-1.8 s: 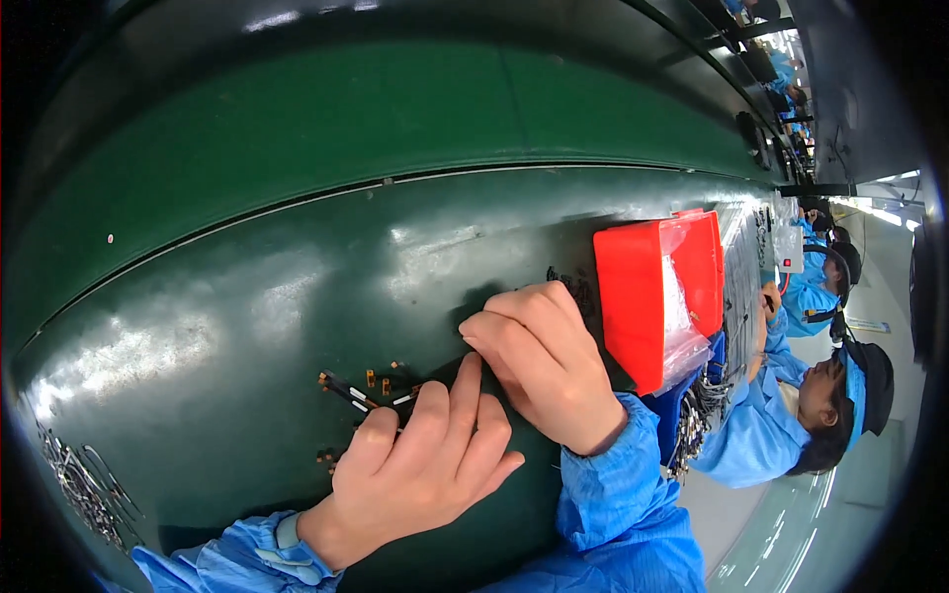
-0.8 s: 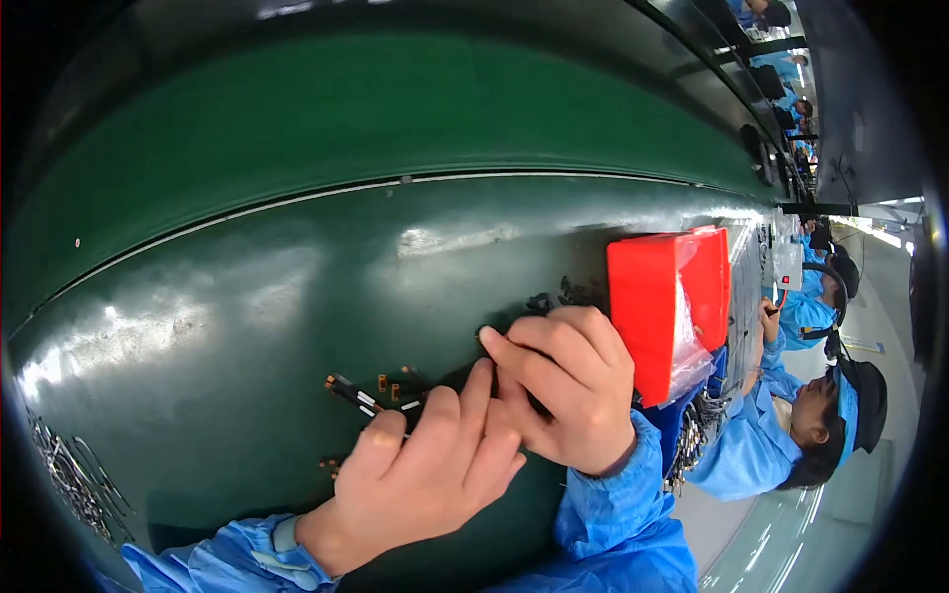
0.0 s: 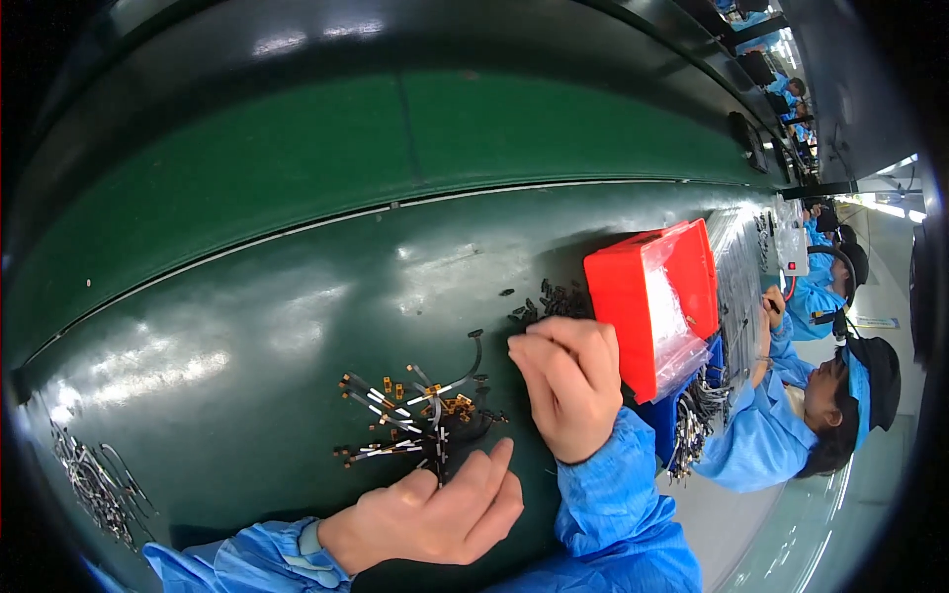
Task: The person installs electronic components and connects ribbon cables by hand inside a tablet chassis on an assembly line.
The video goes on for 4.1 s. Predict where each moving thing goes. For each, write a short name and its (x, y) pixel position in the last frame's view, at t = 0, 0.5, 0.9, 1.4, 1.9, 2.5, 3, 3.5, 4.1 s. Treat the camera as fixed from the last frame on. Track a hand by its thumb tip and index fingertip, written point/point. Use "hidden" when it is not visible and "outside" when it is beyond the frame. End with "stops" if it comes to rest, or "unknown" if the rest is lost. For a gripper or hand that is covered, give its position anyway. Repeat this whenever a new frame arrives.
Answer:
bundle of black flex cables with orange connectors: (427, 421) (419, 416) (377, 388) (436, 414) (425, 416) stops
left hand: (495, 494)/(481, 484) (469, 470)/(450, 467) (428, 437)/(424, 418) (407, 424)/(409, 389) (460, 468)/(470, 451) (459, 459)/(462, 447) (462, 451)/(462, 437) (461, 450)/(457, 436) (460, 454)/(463, 441)
right hand: (522, 355)/(524, 337) (543, 406)/(528, 375) (471, 437)/(448, 397) (484, 436)/(472, 409) (511, 429)/(496, 403) (543, 376)/(540, 353) (556, 380)/(551, 345) (527, 428)/(509, 396) (542, 369)/(545, 355)

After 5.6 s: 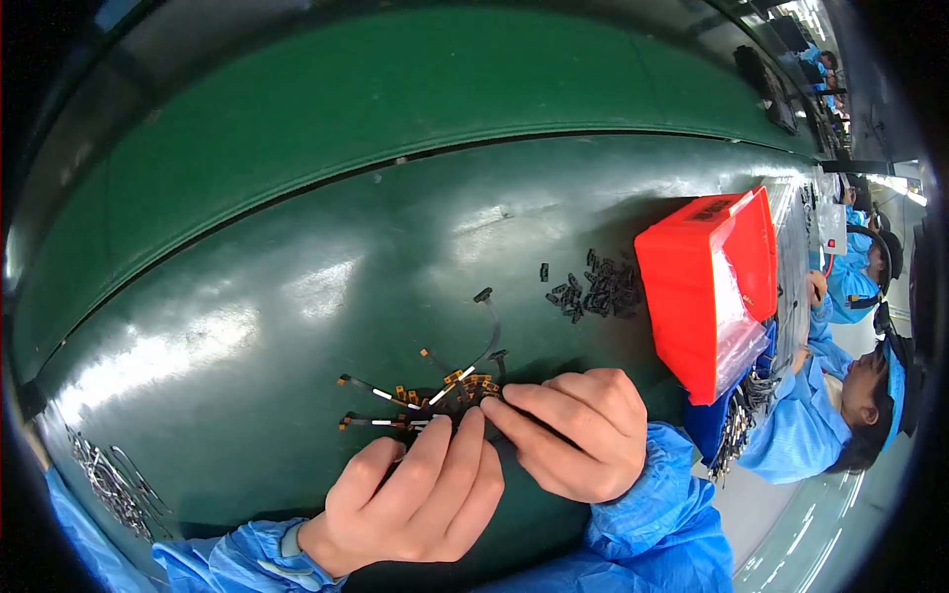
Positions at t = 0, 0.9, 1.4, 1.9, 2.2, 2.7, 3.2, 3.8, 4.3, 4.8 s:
bundle of black flex cables with orange connectors: (442, 403) (439, 409) (440, 407) (440, 405) (438, 402) (436, 408) (445, 411) (439, 407) (475, 428) (469, 427)
small black rubber cap: hidden hidden hidden (581, 329) (573, 347) (557, 378) (501, 393) hidden hidden hidden
left hand: (469, 459)/(465, 451) (465, 455)/(473, 449) (470, 454)/(478, 447) (472, 456)/(480, 448) (467, 457)/(471, 452) (473, 450)/(473, 443) (483, 458)/(472, 448) (470, 462)/(467, 444) (438, 409)/(443, 372) (435, 413)/(433, 382)
right hand: (529, 442)/(499, 405) (585, 356)/(574, 319) (597, 357)/(599, 331) (584, 344)/(593, 326) (607, 340)/(612, 310) (561, 383)/(568, 369) (514, 404)/(515, 381) (528, 421)/(506, 386) (496, 396)/(485, 372) (490, 396)/(487, 383)

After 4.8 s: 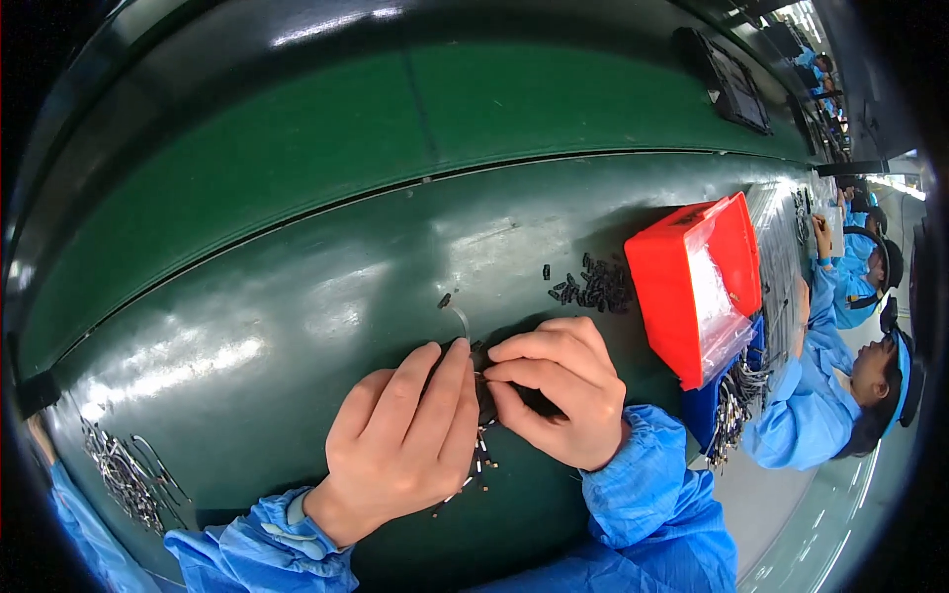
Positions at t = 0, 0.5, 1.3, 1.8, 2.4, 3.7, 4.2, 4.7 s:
bundle of black flex cables with orange connectors: (483, 408) (448, 395) (448, 397) (448, 393) (442, 390) (449, 402) stops
small black rubber cap: hidden hidden (567, 331) hidden hidden (492, 375) (502, 367) hidden
left hand: (454, 394)/(453, 368) (468, 438)/(481, 425) (469, 434)/(479, 424) (471, 433)/(479, 418) (464, 431)/(465, 427) (479, 431)/(469, 433) (486, 430)/(469, 435) (490, 431)/(474, 430)
right hand: (502, 385)/(499, 369) (575, 355)/(569, 331) (578, 339)/(575, 321) (547, 358)/(560, 334) (541, 349)/(556, 350) (511, 391)/(499, 363) (516, 381)/(509, 355) (524, 400)/(506, 368)

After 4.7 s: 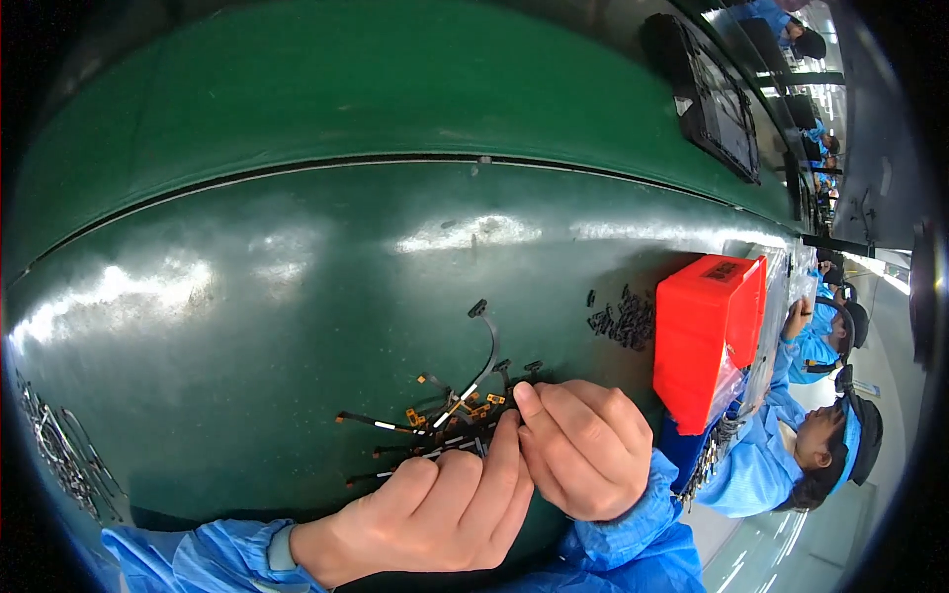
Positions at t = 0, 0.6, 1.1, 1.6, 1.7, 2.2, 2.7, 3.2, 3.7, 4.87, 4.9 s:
bundle of black flex cables with orange connectors: (457, 424) (455, 424) (454, 425) (452, 422) (454, 424) (451, 426) (455, 428) (472, 413) (493, 419) (445, 429) (445, 429)
left hand: (500, 459)/(476, 454) (492, 454)/(470, 460) (491, 458)/(471, 459) (485, 460)/(470, 457) (485, 459)/(470, 458) (479, 452)/(465, 452) (476, 451)/(469, 446) (492, 451)/(477, 446) (436, 458)/(471, 438) (461, 454)/(463, 441) (462, 453)/(463, 442)
right hand: (529, 424)/(524, 391) (522, 414)/(506, 384) (554, 416)/(522, 386) (547, 407)/(523, 377) (549, 409)/(528, 378) (503, 402)/(517, 374) (504, 404)/(512, 372) (521, 397)/(522, 367) (494, 419)/(497, 384) (501, 411)/(508, 391) (501, 410)/(508, 392)

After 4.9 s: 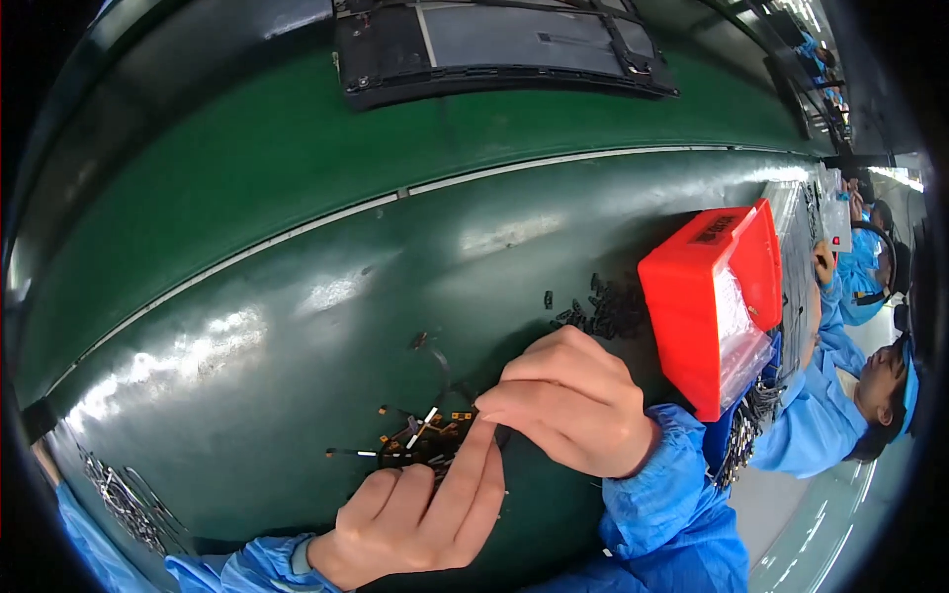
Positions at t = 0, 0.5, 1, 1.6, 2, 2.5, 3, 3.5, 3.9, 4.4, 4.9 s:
bundle of black flex cables with orange connectors: (430, 440) (426, 442) (425, 442) (415, 452) (413, 462) (457, 449) (524, 482) stops
black tablet chassis: (501, 40) (501, 40) (501, 40) (501, 40) (501, 40) (501, 40) (281, 44) (191, 141) (346, 496) (340, 528) (340, 528)
single black ribbon cable: hidden hidden hidden hidden hidden hidden hidden hidden (169, 473) (169, 473) (210, 524)
left hand: (461, 460)/(464, 449) (447, 464)/(464, 445) (450, 465)/(469, 445) (462, 497)/(475, 473) (481, 526)/(482, 511) (454, 488)/(440, 419) (160, 182)/(111, 153) (104, 257)/(141, 218) (445, 571)/(469, 540) (125, 458)/(120, 450) (141, 435)/(138, 435)
right hand: (493, 416)/(489, 399) (506, 412)/(495, 390) (528, 434)/(498, 404) (527, 430)/(489, 404) (497, 451)/(488, 431) (524, 409)/(509, 402) (326, 76)/outside (356, 34)/outside (301, 368)/(215, 334) outside outside

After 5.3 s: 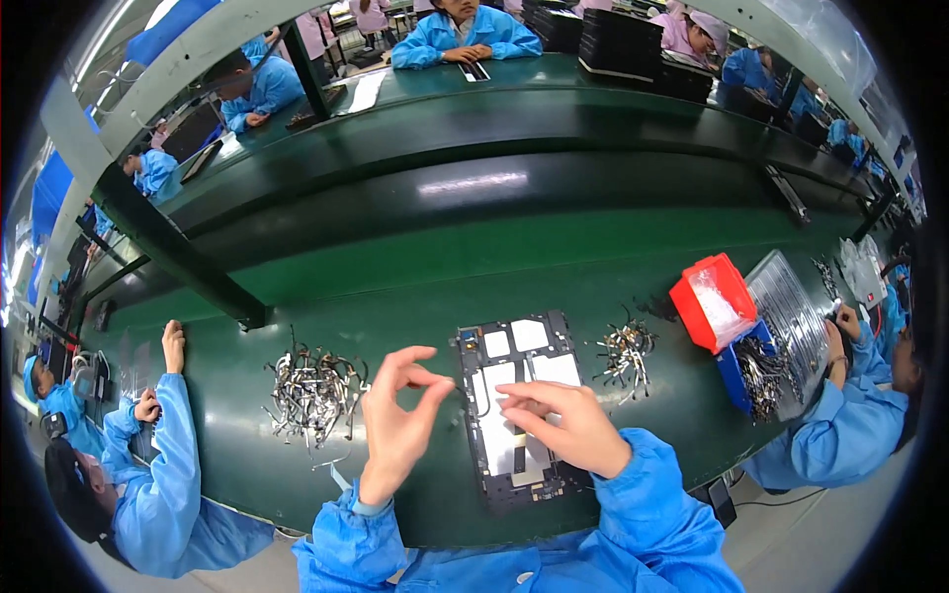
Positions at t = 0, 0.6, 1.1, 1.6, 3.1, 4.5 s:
single black ribbon cable: (480, 397) (588, 415) (606, 443) hidden (496, 433) (507, 435)
left hand: (444, 384)/(426, 353) (570, 456)/(576, 437) (600, 463)/(608, 431) (605, 466)/(629, 438) (468, 469)/(463, 447) (507, 469)/(508, 456)
right hand: (509, 417)/(499, 397) (585, 407)/(583, 390) (617, 447)/(630, 427) (636, 439)/(641, 421) (504, 421)/(498, 410) (508, 412)/(501, 397)

